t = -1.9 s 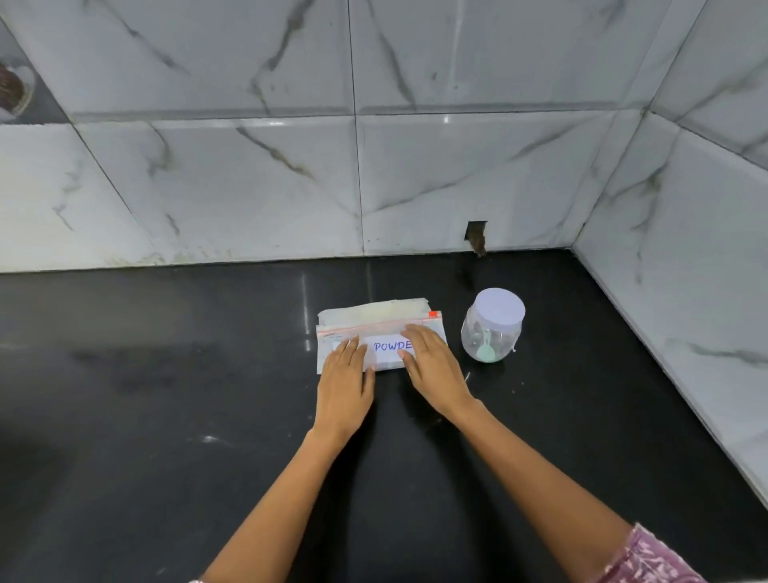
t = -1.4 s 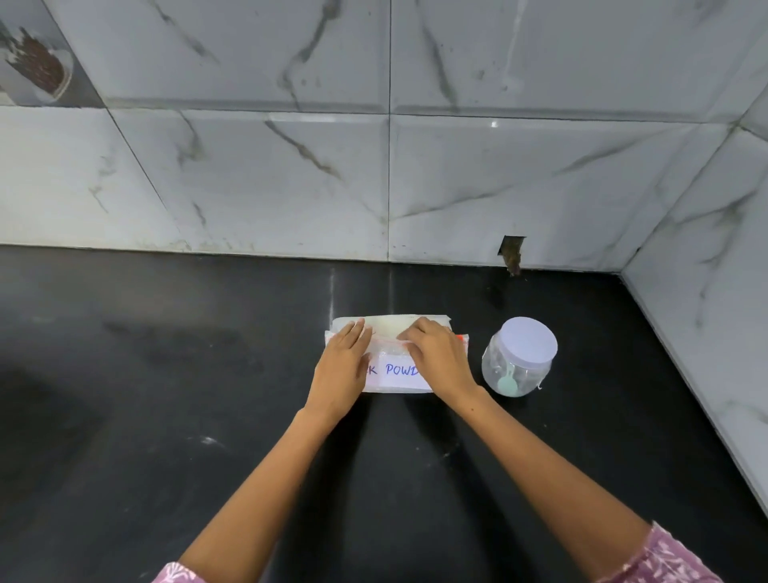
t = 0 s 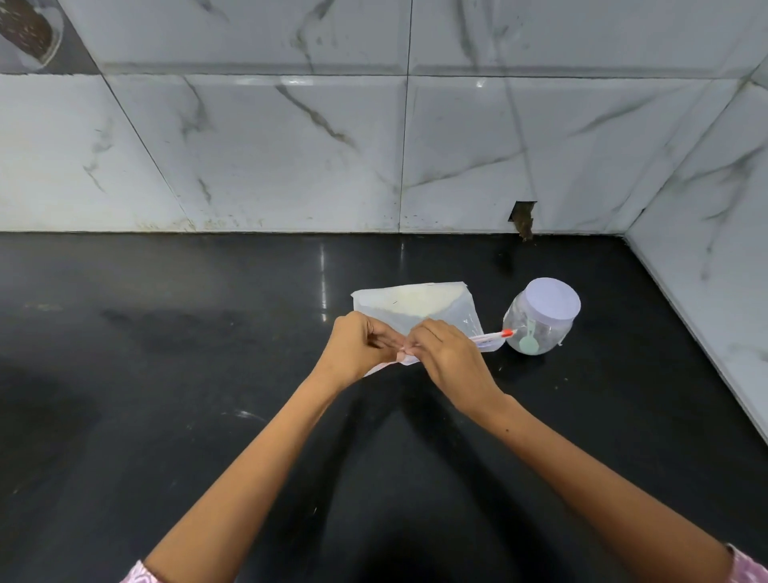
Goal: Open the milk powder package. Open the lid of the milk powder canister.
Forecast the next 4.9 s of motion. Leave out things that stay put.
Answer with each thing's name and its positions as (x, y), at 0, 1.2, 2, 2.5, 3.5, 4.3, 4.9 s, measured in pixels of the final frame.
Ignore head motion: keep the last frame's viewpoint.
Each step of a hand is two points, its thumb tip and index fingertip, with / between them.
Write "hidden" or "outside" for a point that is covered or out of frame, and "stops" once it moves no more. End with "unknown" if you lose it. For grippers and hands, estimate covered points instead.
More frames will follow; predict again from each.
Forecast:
clear zip bag of milk powder: (418, 319) (401, 333) (407, 328) (417, 327) (422, 321) (425, 349) (425, 349)
clear plastic canister with green scoop: (538, 323) (538, 323) (538, 323) (538, 323) (538, 323) (538, 323) (561, 365)
round lavender canister lid: (552, 298) (552, 298) (552, 298) (552, 298) (552, 298) (552, 298) (578, 339)
left hand: (401, 357)/(406, 345) (458, 352)/(455, 363) (338, 386)/(339, 385) (368, 376)/(368, 376) (388, 335)/(406, 316) (507, 372)/(504, 349) (608, 376)/(569, 332)
right hand: (411, 350)/(410, 347) (483, 355)/(474, 357) (494, 342)/(483, 337) (425, 377)/(433, 380) (461, 379)/(466, 319) (542, 325)/(563, 294) (562, 358)/(573, 329)

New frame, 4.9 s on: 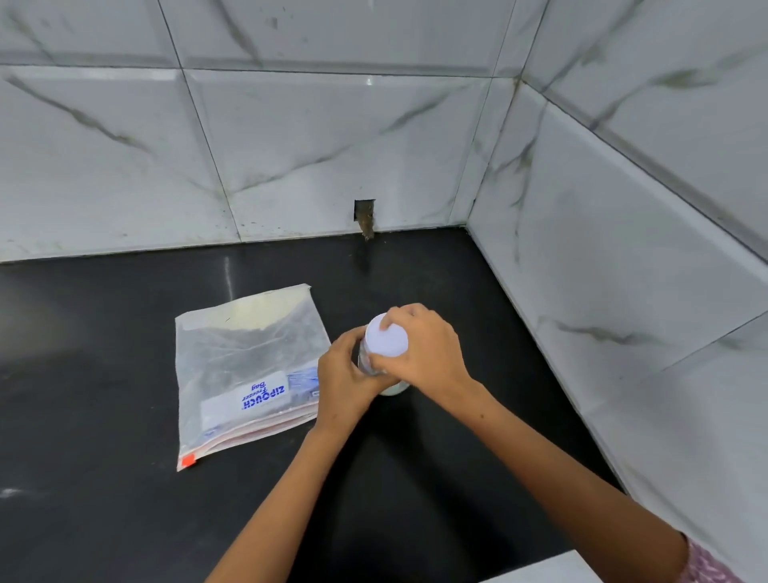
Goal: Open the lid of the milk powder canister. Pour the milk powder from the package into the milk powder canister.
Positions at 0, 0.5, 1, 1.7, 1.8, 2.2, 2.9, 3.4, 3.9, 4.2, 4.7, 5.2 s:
clear zip bag of milk powder: (252, 370) (252, 370) (252, 370) (252, 370) (252, 370) (253, 359) (243, 290) (282, 266) (355, 246) (358, 267) (334, 251) (340, 239)
clear plastic canister with green scoop: (384, 363) (388, 364) (385, 376) (376, 377) (376, 377) (375, 377) (255, 403) (243, 396) stops
round lavender canister lid: (388, 337) (387, 336) (383, 346) (371, 321) (364, 326) (356, 338) stops
left hand: (407, 370)/(380, 330) (405, 376)/(379, 331) (422, 380)/(377, 336) (354, 409)/(331, 348) (314, 411)/(304, 374) (256, 422)/(257, 408) (201, 259)/(205, 262) (260, 185)/(267, 183) (316, 159)/(317, 162) (329, 172)/(325, 191) (357, 177)/(355, 177) (307, 124)/(311, 129)
right hand: (371, 359)/(383, 326) (373, 361)/(378, 315) (375, 371)/(370, 330) (367, 344)/(381, 320) (373, 345)/(375, 321) (382, 432)/(383, 354) (244, 452)/(267, 377) (242, 296)/(299, 238) (383, 207)/(372, 177) (386, 176)/(380, 157) (404, 246)/(429, 225) (392, 288)/(362, 296)

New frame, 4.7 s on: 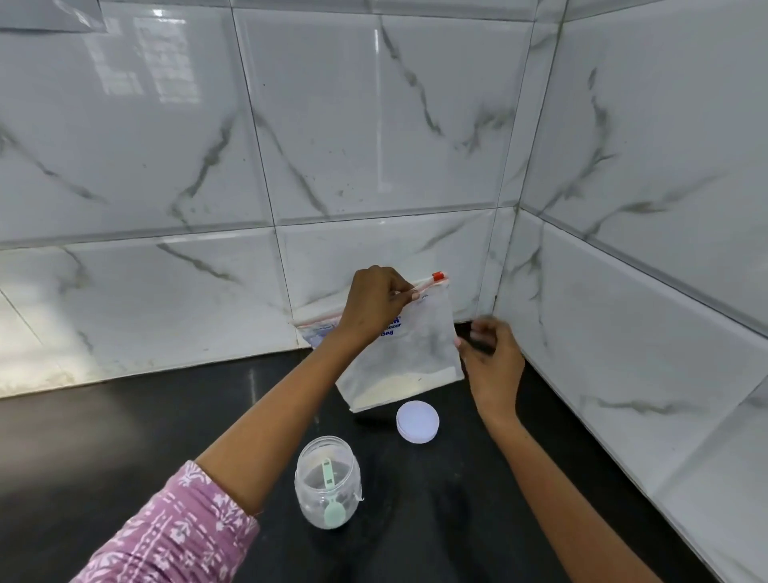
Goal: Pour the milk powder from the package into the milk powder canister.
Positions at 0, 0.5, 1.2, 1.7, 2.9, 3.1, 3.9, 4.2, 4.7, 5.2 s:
clear zip bag of milk powder: (394, 349) (397, 339) (338, 364) (344, 366) (358, 356) (359, 360) (353, 369) (358, 371) (400, 329) (429, 326)
left hand: (415, 291)/(412, 291) (388, 262)/(388, 265) (252, 326)/(257, 324) (256, 350)/(261, 348) (279, 400)/(281, 391) (281, 401)/(281, 391) (285, 402)/(281, 385) (284, 394)/(285, 383) (366, 283)/(367, 285) (409, 271)/(409, 273)
right hand: (455, 340)/(473, 322) (444, 377)/(418, 387) (415, 361)/(410, 356) (427, 349)/(419, 340) (444, 328)/(434, 320) (442, 326)/(430, 321) (439, 304)/(433, 305) (442, 305)/(437, 303) (473, 320)/(469, 318) (471, 356)/(470, 353)

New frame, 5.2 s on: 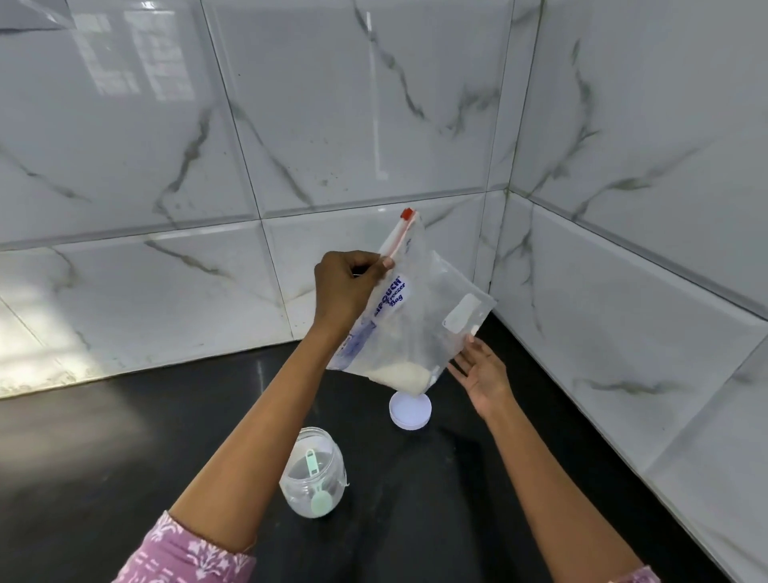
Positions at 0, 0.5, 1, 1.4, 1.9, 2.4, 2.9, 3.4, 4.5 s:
clear zip bag of milk powder: (410, 313) (411, 316) (347, 313) (338, 319) (325, 328) (301, 345) (283, 351) (273, 354) (266, 362)
left hand: (388, 258)/(389, 261) (400, 264)/(403, 264) (272, 289)/(272, 278) (251, 309)/(258, 305) (232, 366)/(233, 368) (213, 423)/(222, 429) (214, 443)/(224, 436) (224, 449)/(232, 445) (220, 450)/(234, 434)
right hand: (459, 342)/(458, 339) (402, 377)/(398, 372) (410, 351)/(409, 333) (412, 347)/(403, 338) (418, 331)/(408, 323) (397, 335)/(388, 330) (372, 335)/(366, 333) (354, 332)/(350, 330) (343, 306)/(343, 322)

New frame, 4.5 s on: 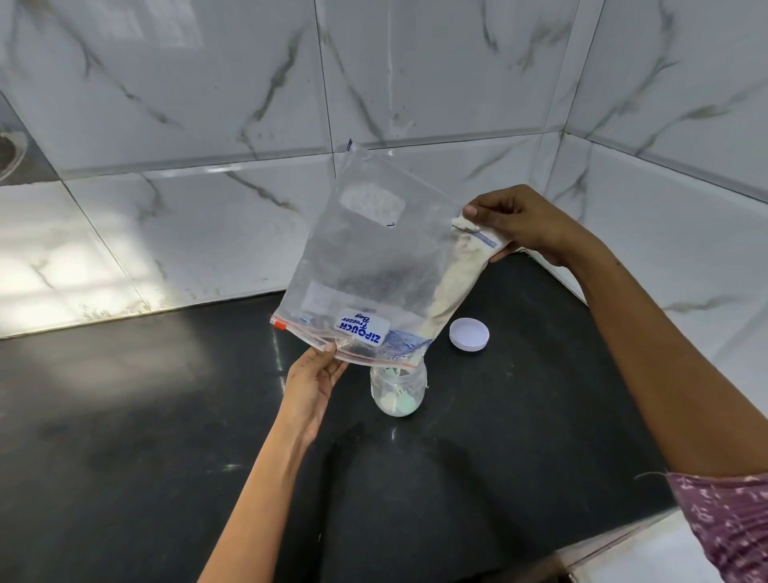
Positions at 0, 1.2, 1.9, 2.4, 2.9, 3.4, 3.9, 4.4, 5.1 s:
clear zip bag of milk powder: (382, 264) (376, 273) (369, 270) (369, 267) (379, 286) (365, 277) (352, 284) (363, 300) (361, 307)
left hand: (335, 345)/(345, 332) (335, 341)/(342, 339) (336, 343)/(338, 344) (333, 345)/(337, 347) (338, 347)/(340, 345) (336, 351)/(337, 353) (331, 356)/(332, 366) (334, 358)/(337, 361) (329, 362)/(313, 361)
right hand: (463, 208)/(457, 227) (447, 215)/(446, 223) (438, 212)/(436, 224) (475, 234)/(471, 204) (468, 220)/(470, 225) (455, 198)/(456, 209) (416, 200)/(424, 209) (441, 288)/(447, 257) (416, 308)/(420, 302)

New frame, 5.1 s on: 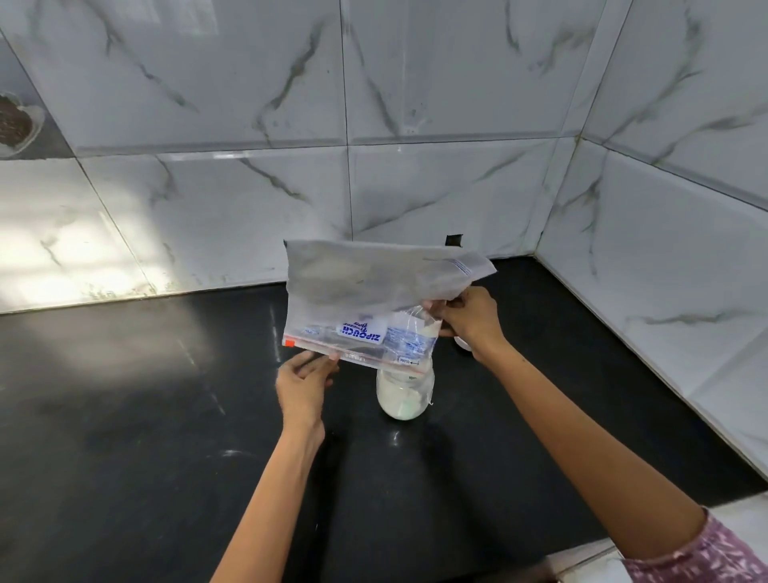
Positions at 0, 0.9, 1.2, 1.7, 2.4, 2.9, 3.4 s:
clear zip bag of milk powder: (370, 301) (375, 279) (370, 284) (352, 285) (366, 275) (368, 277) (389, 270)
left hand: (335, 354)/(319, 352) (350, 355)/(328, 338) (349, 354)/(328, 337) (347, 374)/(317, 355) (345, 377)/(319, 345) (343, 376)/(318, 344) (347, 370)/(324, 340)
right hand: (425, 304)/(429, 298) (381, 379)/(423, 316) (392, 365)/(410, 344) (413, 367)/(413, 347) (432, 328)/(427, 321) (430, 334)/(427, 327) (425, 325)/(421, 322)

